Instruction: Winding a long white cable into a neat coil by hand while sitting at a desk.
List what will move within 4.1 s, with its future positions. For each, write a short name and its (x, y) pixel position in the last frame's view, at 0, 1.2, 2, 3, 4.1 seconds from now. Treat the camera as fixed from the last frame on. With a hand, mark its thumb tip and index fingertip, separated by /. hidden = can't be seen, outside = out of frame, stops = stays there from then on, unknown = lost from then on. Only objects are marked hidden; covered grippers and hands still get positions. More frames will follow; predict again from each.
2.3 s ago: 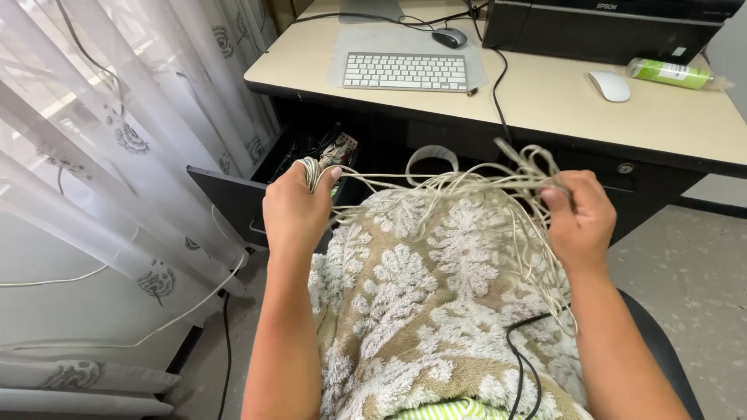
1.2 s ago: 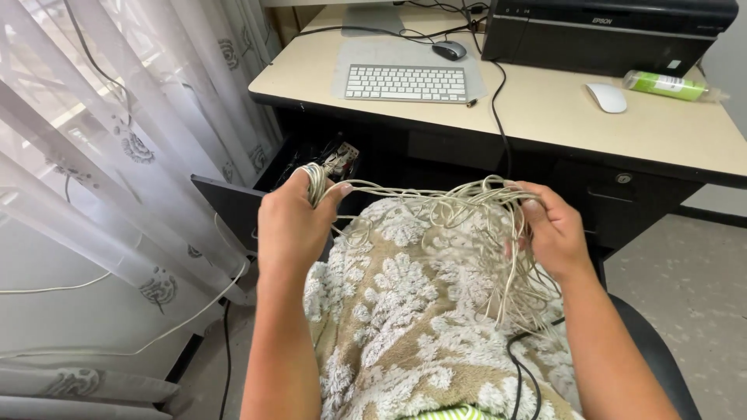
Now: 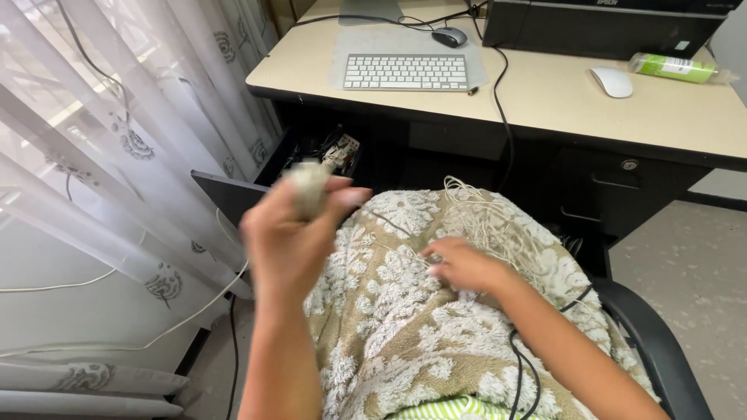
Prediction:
long white cable: (308, 187) (461, 257) (486, 306) (360, 202) (110, 241)
left hand: (356, 194)/(344, 188) (456, 277)/(489, 275) (478, 311)/(516, 334) (335, 210)/(372, 242) (21, 287)/(35, 316)
right hand: (431, 273)/(422, 260) (474, 242)/(475, 260) (482, 260)/(480, 289) (482, 220)/(490, 219) (524, 205)/(517, 185)

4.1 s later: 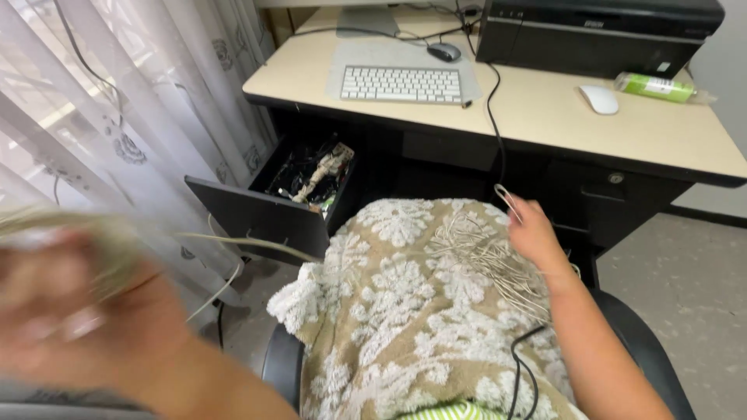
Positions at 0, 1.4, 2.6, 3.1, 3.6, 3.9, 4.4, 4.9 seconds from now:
long white cable: (99, 245) (231, 176) (397, 198) (400, 201) (328, 183) (194, 185) (408, 217) (435, 261)
left hand: (8, 291)/(22, 321) (251, 188)/(268, 166) (435, 205)/(424, 194) (439, 211)/(425, 200) (369, 178)/(352, 171) (226, 164)/(217, 160) (418, 238)/(409, 232) (425, 264)/(414, 292)
right hand: (513, 215)/(506, 196) (486, 215)/(476, 212) (478, 231)/(476, 232) (448, 241)/(450, 235) (480, 247)/(490, 288) (518, 222)/(546, 245) (405, 302)/(424, 203) (516, 231)/(503, 244)

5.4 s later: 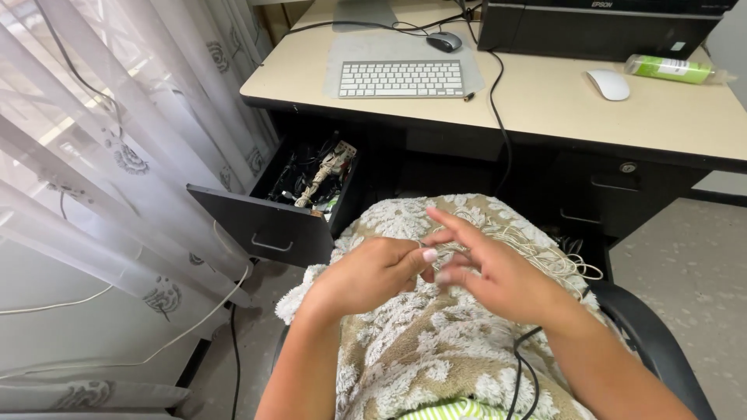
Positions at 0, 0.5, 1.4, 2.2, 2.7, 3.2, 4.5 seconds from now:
long white cable: (441, 251) (408, 231) (402, 189) (441, 264) (390, 206) (471, 274) (159, 207)
left hand: (430, 250)/(428, 283) (394, 218)/(440, 241) (438, 221)/(420, 214) (455, 289)/(422, 293) (382, 195)/(413, 181) (461, 278)/(470, 310) (88, 227)/(105, 218)
right hand: (439, 273)/(427, 208) (434, 256)/(434, 286) (567, 230)/(555, 259) (572, 211)/(563, 225) (434, 271)/(424, 282) (483, 262)/(479, 260) (521, 209)/(529, 221)

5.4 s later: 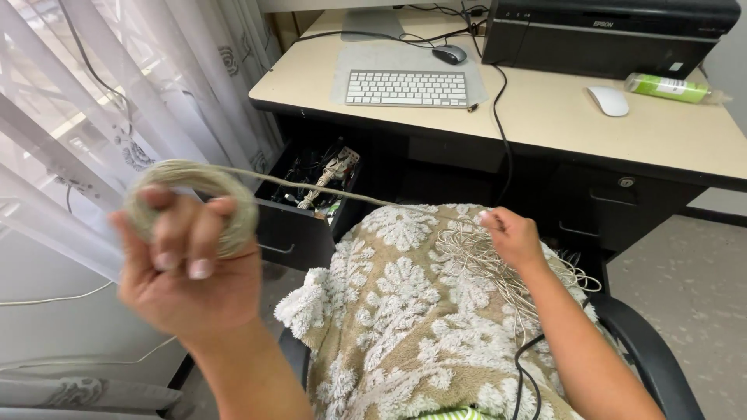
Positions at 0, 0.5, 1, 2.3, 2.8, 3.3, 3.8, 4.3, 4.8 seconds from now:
long white cable: (193, 201) (293, 196) (342, 192) (395, 214) (483, 280) (411, 253) (227, 253) (411, 227) (456, 290)
left hand: (120, 218)/(152, 202) (241, 184)/(296, 185) (305, 183)/(358, 167) (421, 251)/(430, 197) (491, 319)/(455, 318) (385, 267)/(432, 294) (128, 265)/(136, 293) (419, 245)/(415, 285) (478, 332)/(434, 330)
right hand: (483, 219)/(480, 225) (465, 263)/(473, 183) (399, 269)/(390, 286) (420, 303)/(424, 330) (497, 319)/(527, 308) (495, 218)/(497, 243) (488, 215)/(493, 240) (494, 253)/(473, 157) (517, 247)/(510, 249)

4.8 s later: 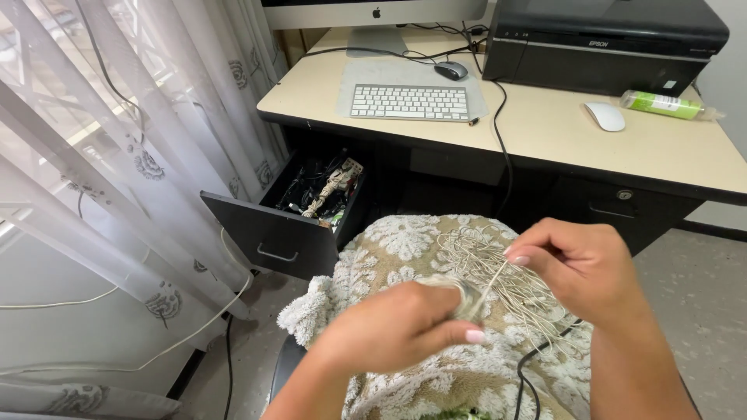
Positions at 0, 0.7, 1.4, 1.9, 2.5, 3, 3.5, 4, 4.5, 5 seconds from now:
long white cable: (458, 296) (268, 212) (470, 281) (451, 244) (305, 220) (289, 201) (285, 211) (97, 260) (21, 311) (401, 235)
left hand: (479, 336)/(436, 335) (235, 227)/(276, 177) (455, 289)/(504, 299) (477, 267)/(451, 288) (257, 201)/(284, 216) (301, 211)/(318, 220) (321, 218)/(310, 234) (123, 226)/(147, 251) (61, 325)/(121, 332) (442, 256)/(412, 267)
right hand: (517, 254)/(510, 258) (431, 293)/(430, 314) (470, 288)/(456, 302) (503, 284)/(489, 304) (502, 227)/(493, 223) (487, 277)/(489, 191) (522, 266)/(500, 269) (509, 227)/(508, 238) (543, 237)/(570, 248) (479, 283)/(434, 246)

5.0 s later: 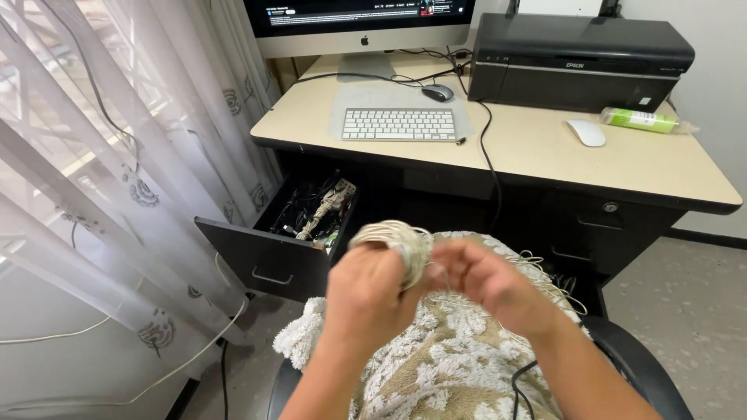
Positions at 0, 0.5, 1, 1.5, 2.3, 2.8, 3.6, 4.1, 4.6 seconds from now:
long white cable: (394, 247) (473, 311) (399, 233) (491, 319) (335, 262) (105, 328) (415, 291) (405, 272) (427, 279)
left hand: (434, 267)/(406, 278) (470, 348)/(483, 338) (444, 265)/(442, 245) (519, 361)/(512, 359) (295, 230)/(321, 249) (47, 347)/(57, 344) (435, 311)/(412, 333) (448, 304)/(414, 326) (447, 325)/(464, 317)
right hand: (471, 292)/(426, 257) (496, 289)/(498, 301) (442, 365)/(448, 373) (521, 307)/(513, 305) (490, 244)/(483, 249) (512, 239)/(506, 237) (457, 319)/(432, 237) (492, 374)/(481, 387) (435, 316)/(435, 324)

